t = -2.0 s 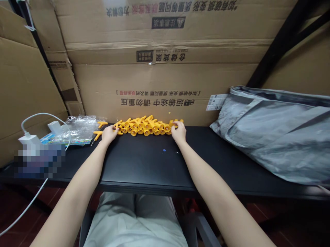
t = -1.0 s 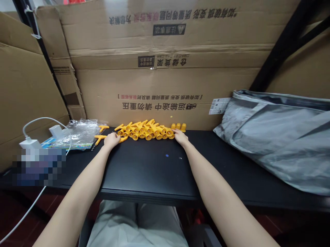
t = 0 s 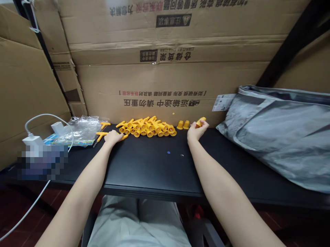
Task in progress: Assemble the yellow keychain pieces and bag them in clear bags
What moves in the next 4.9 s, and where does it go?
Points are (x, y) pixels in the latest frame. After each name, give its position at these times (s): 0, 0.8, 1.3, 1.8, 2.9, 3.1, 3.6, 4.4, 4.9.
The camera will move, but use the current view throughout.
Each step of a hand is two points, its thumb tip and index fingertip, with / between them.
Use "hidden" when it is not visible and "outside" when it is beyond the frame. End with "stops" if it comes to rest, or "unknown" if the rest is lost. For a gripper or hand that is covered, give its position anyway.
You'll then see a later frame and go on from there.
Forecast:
yellow T-shaped handle piece: (124, 137) (117, 125) (129, 126) (130, 127) (136, 131) stops
yellow cone-shaped sleeve: (201, 122) (179, 118) (155, 129) (152, 131) (148, 133) stops
left hand: (123, 134)/(118, 136) (118, 127)/(118, 130) (133, 133)/(135, 132) (132, 134)/(134, 133) (135, 133)/(137, 129) (134, 133)/(136, 128) stops
right hand: (193, 123)/(199, 119) (176, 121)/(180, 114) (160, 132)/(153, 126) (160, 133)/(151, 129) (152, 136)/(147, 130) (151, 137)/(146, 131) (151, 129)/(149, 130) (152, 126)/(152, 139) (149, 131)/(150, 134)

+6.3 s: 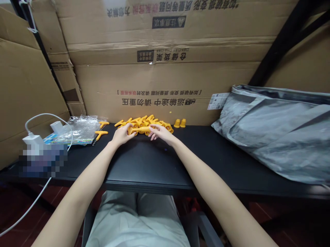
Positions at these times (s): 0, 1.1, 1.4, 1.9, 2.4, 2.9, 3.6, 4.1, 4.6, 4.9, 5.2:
yellow T-shaped handle piece: (133, 130) (133, 131) (133, 131) (133, 131) (140, 112) (129, 115) (131, 118) stops
yellow cone-shaped sleeve: (145, 130) (145, 131) (145, 131) (145, 130) (151, 116) (135, 120) (131, 123) hidden hidden hidden hidden
yellow T-shaped handle piece: (100, 134) (100, 134) (100, 134) (100, 134) (100, 134) (100, 132) (116, 134) (120, 134) (121, 135) (124, 137) (126, 132)
left hand: (135, 133)/(133, 128) (135, 134)/(133, 129) (135, 134)/(133, 129) (133, 134)/(133, 128) (124, 126)/(121, 118) (111, 135)/(109, 130) (114, 135)/(115, 133) (116, 137)/(117, 134) (116, 138)/(119, 135) (118, 139)/(121, 136) (122, 135)/(124, 131)
right hand: (148, 128)/(147, 127) (147, 128)/(149, 132) (147, 129)/(148, 131) (147, 128)/(148, 129) (150, 119)/(154, 116) (136, 122)/(132, 116) (163, 112)/(162, 106) (176, 126)/(175, 124) (176, 127)/(174, 126) (177, 130)/(175, 129) (177, 129)/(178, 128)

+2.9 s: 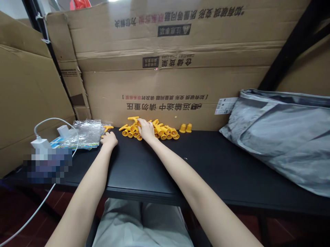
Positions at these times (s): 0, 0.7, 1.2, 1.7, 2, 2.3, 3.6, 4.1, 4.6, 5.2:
yellow T-shaped handle piece: (105, 137) (121, 139) (124, 139) (126, 140) (129, 141) (131, 136) (138, 136) stops
yellow cone-shaped sleeve: (183, 128) (184, 127) (184, 127) (183, 128) (186, 131) (188, 131) (152, 138) stops
left hand: (115, 139)/(113, 134) (118, 139)/(120, 138) (120, 141)/(122, 139) (121, 142)/(123, 139) (123, 144)/(125, 141) (127, 139)/(128, 136) (136, 139)/(138, 136) (137, 139)/(139, 135) stops
right hand: (140, 126)/(137, 121) (168, 117)/(167, 111) (182, 131)/(180, 129) (182, 132)/(179, 131) (182, 136)/(181, 134) (183, 134)/(184, 133) (152, 139)/(151, 136) (152, 137)/(154, 137) (156, 129)/(156, 142) (153, 138)/(155, 138)

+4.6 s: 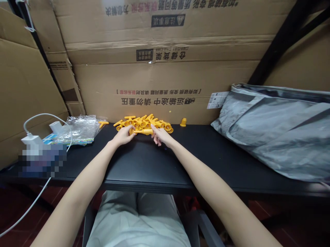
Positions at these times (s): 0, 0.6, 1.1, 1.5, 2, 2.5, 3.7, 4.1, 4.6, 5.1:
yellow T-shaped handle piece: (134, 131) (133, 131) (133, 131) (133, 131) (133, 131) (134, 132) (135, 132) (146, 119) (150, 112) (148, 115)
yellow cone-shaped sleeve: (147, 131) (146, 131) (146, 131) (146, 130) (146, 131) (147, 131) (148, 131) (159, 121) (154, 117) (153, 120)
left hand: (135, 134)/(135, 131) (134, 133)/(134, 130) (136, 134)/(134, 130) (136, 134)/(134, 130) (137, 134)/(134, 130) (138, 135)/(135, 131) (138, 135)/(136, 130) (125, 124)/(122, 119) (111, 132)/(105, 130) (109, 132)/(106, 129)
right hand: (150, 123)/(151, 136) (147, 132)/(149, 132) (148, 131)/(148, 129) (149, 131)/(149, 129) (148, 130)/(150, 132) (149, 125)/(152, 134) (152, 123)/(151, 135) (163, 113)/(161, 119) (149, 115)/(156, 117) (151, 119)/(155, 117)

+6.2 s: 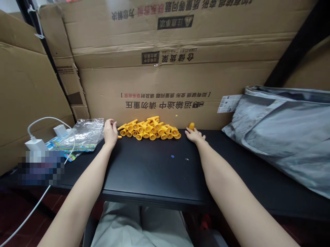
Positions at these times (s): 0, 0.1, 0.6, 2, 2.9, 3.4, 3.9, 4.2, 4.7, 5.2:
yellow T-shaped handle piece: (118, 136) (118, 137) (119, 136) (130, 133) (138, 136) stops
yellow cone-shaped sleeve: (191, 127) (191, 126) (192, 128) (156, 135) (152, 137) (153, 137) (154, 137) (154, 136) (152, 136) (150, 136)
left hand: (114, 122)/(114, 121) (115, 122)/(115, 121) (117, 128)/(118, 125) (132, 134)/(133, 130) (138, 138)/(139, 134) stops
right hand: (185, 130)/(186, 128) (185, 130)/(187, 128) (187, 132)/(186, 130) (160, 138)/(156, 132) (154, 138)/(152, 135) (154, 136)/(157, 136) (156, 131)/(155, 139) (155, 131)/(157, 140) (155, 133)/(154, 130) (155, 137)/(153, 130)

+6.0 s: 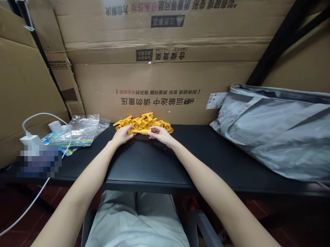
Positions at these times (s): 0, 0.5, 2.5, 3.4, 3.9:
yellow T-shaped handle piece: (133, 131) (139, 120) hidden hidden hidden
yellow cone-shaped sleeve: (145, 131) (151, 120) hidden hidden hidden
left hand: (132, 134)/(134, 129) (131, 129)/(129, 118) (122, 131)/(121, 124) (130, 132)/(128, 126) (126, 130)/(126, 125)
right hand: (146, 133)/(147, 130) (150, 122)/(153, 117) (164, 129)/(165, 124) (168, 128)/(170, 125) (170, 128)/(172, 124)

